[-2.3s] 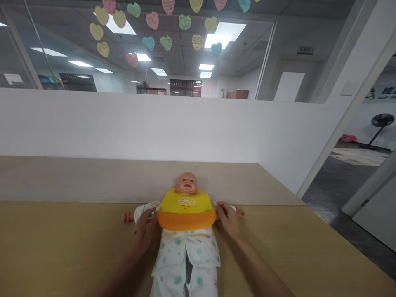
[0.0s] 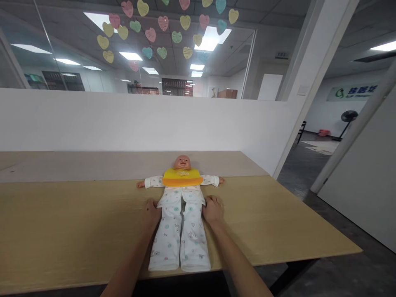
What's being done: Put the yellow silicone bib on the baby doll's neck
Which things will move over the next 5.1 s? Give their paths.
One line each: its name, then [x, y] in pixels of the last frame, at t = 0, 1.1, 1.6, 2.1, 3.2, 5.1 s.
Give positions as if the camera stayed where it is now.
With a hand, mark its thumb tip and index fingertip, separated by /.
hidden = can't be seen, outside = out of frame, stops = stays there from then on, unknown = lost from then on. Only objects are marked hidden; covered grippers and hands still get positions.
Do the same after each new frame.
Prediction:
left hand: [156, 208]/[156, 208] [172, 283]/[184, 258] [182, 260]/[179, 237] [175, 263]/[181, 233] [175, 260]/[180, 237] [168, 255]/[170, 248]

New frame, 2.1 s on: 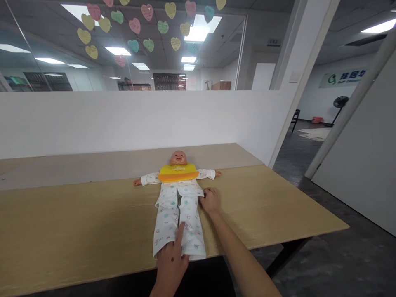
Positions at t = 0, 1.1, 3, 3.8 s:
left hand: [176, 254]/[180, 226] [175, 251]/[179, 230] [167, 246]/[169, 240] [163, 163]/[163, 163]
right hand: [203, 196]/[203, 197] [203, 196]/[203, 197] [204, 199]/[202, 194] [195, 162]/[195, 162]

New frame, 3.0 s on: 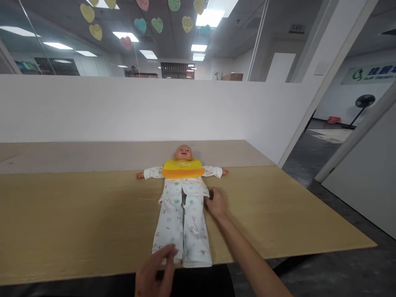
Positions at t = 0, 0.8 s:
left hand: [168, 250]/[170, 243] [167, 157]/[167, 157]
right hand: [208, 198]/[207, 193] [201, 158]/[200, 158]

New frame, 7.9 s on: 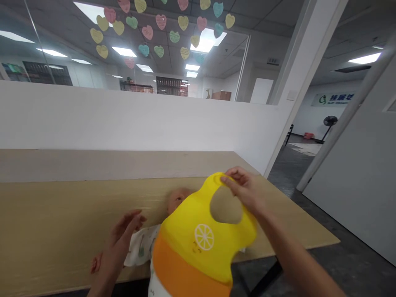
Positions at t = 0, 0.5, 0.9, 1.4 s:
yellow silicone bib: [198, 244] [263, 182] [231, 180] [236, 200]
left hand: [141, 218]/[142, 213] [148, 243]/[150, 238] stops
right hand: [220, 178]/[225, 179] [245, 140]/[254, 140] [255, 148]/[261, 149] [266, 197]/[269, 200]

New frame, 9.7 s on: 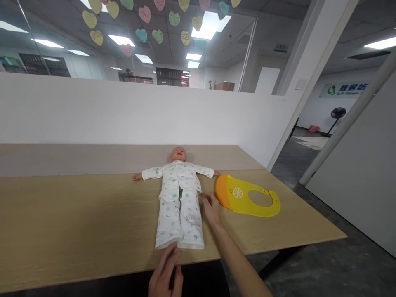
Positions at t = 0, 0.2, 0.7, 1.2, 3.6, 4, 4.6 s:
yellow silicone bib: [240, 195] [240, 195] [240, 195] [240, 195] hidden [202, 265] [185, 190]

